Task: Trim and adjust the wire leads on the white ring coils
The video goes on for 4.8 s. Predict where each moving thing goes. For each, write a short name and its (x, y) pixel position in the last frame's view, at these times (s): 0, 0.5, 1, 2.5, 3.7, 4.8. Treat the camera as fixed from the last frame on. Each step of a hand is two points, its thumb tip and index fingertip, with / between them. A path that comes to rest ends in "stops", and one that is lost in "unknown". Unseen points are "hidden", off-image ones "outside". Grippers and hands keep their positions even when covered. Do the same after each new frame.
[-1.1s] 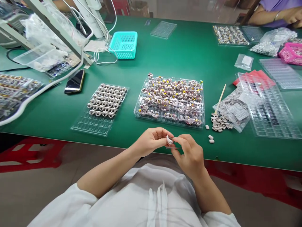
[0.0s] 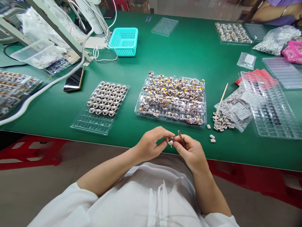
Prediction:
white ring coil: (170, 142) (170, 139) (171, 140) (169, 141) (175, 137) (170, 138)
metal tweezers: (182, 139) (185, 138) (185, 140) (183, 145) (180, 135) (177, 136)

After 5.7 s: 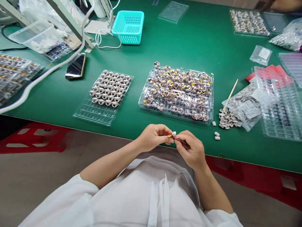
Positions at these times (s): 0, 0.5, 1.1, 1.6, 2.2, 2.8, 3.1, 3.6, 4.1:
metal tweezers: (183, 143) (180, 146) (177, 148) (202, 138) (208, 150) (205, 148) (205, 150) stops
left hand: (177, 141)/(172, 136) (173, 131)/(175, 135) (176, 136)/(176, 137) (176, 133)/(175, 131) (175, 134)/(177, 131) (177, 134)/(176, 131) (177, 134)/(177, 131) stops
right hand: (177, 140)/(174, 140) (179, 142)/(175, 140) (180, 144)/(174, 142) (194, 137)/(191, 131) (192, 145)/(194, 139) (189, 143)/(190, 139) (187, 144)/(187, 140) (188, 146)/(191, 142) (186, 145)/(187, 142)

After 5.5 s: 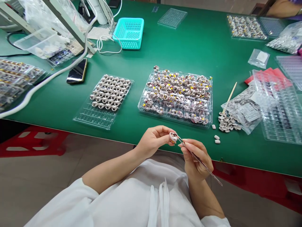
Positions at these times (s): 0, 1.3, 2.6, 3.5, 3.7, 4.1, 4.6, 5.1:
white ring coil: (173, 137) (173, 141) (174, 140) (172, 139) (175, 139) (175, 140) (176, 142) (174, 146)
metal tweezers: (200, 160) (203, 154) (201, 148) (210, 148) (190, 141) (187, 139) (190, 139) (191, 142)
left hand: (175, 136)/(175, 134) (175, 141)/(175, 138) (171, 139)/(177, 139) (171, 138)/(175, 140) (176, 138)/(178, 138) (175, 139)/(179, 136) (175, 141)/(182, 137) (175, 144)/(182, 141)
right hand: (183, 150)/(187, 146) (185, 149)/(186, 145) (186, 147)/(187, 142) (195, 143)/(188, 142) (178, 143)/(178, 140) (175, 141)/(177, 138) (178, 140)/(179, 141) (176, 143)/(180, 145)

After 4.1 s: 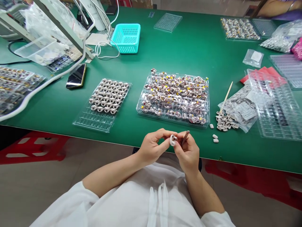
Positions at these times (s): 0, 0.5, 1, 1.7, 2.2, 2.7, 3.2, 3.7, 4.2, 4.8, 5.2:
metal tweezers: (185, 139) (188, 139) (189, 142) (195, 138) (184, 136) (187, 141) (185, 146) (188, 140) (187, 141) (187, 141) (186, 144)
right hand: (174, 141)/(175, 139) (176, 140)/(177, 141) (175, 144)/(178, 145) (183, 140)/(179, 138) (173, 143)/(173, 146) (175, 142)/(174, 144) (174, 146)/(173, 146) (175, 142)/(176, 142) (175, 143)/(176, 143) stops

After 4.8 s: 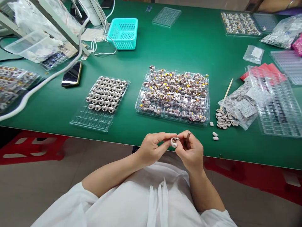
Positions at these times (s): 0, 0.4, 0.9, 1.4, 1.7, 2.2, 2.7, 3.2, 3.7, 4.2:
white ring coil: (174, 143) (173, 143) (173, 143) (172, 140) (174, 139) (174, 138) (170, 133) (173, 137) stops
metal tweezers: (187, 139) (186, 143) (185, 143) (184, 137) (186, 136) (187, 137) (206, 140) (210, 152) (203, 150) (203, 150)
left hand: (173, 142)/(179, 137) (173, 142)/(179, 139) (173, 143)/(179, 140) (174, 141)/(178, 137) (176, 139)/(177, 135) (177, 138)/(177, 134) (174, 132)/(174, 131) (173, 140)/(175, 135) (171, 140)/(175, 136) (169, 138)/(175, 136)
right hand: (177, 141)/(176, 141) (176, 142)/(176, 143) (176, 142)/(177, 142) (175, 139)/(175, 141) (176, 139)/(175, 139) (177, 138)/(174, 138) (197, 138)/(190, 132) (194, 147)/(195, 142) (187, 147)/(189, 142) (187, 146)/(188, 142)

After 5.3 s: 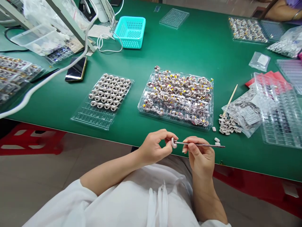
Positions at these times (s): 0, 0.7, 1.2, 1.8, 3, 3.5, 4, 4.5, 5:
white ring coil: (174, 143) (175, 144) (176, 144) (176, 145) (173, 146) (176, 145) (175, 147) (176, 143) (170, 136)
metal tweezers: (200, 144) (206, 144) (192, 143) (190, 142) (186, 141) (189, 142) (189, 144) (190, 140) (195, 142)
left hand: (171, 142)/(178, 141) (172, 144)/(179, 144) (173, 143)/(180, 140) (174, 144)/(183, 138) (172, 144)/(181, 141) (175, 144)/(183, 140) (175, 145)/(185, 142) (175, 142)/(181, 141) (174, 135)/(176, 135)
right hand: (190, 144)/(190, 142) (200, 144)/(195, 144) (178, 146)/(179, 141) (178, 143)/(179, 142) (175, 144)/(178, 145) (178, 144)/(179, 144) (177, 147)/(181, 148) (179, 142)/(178, 143) (182, 143)/(180, 141)

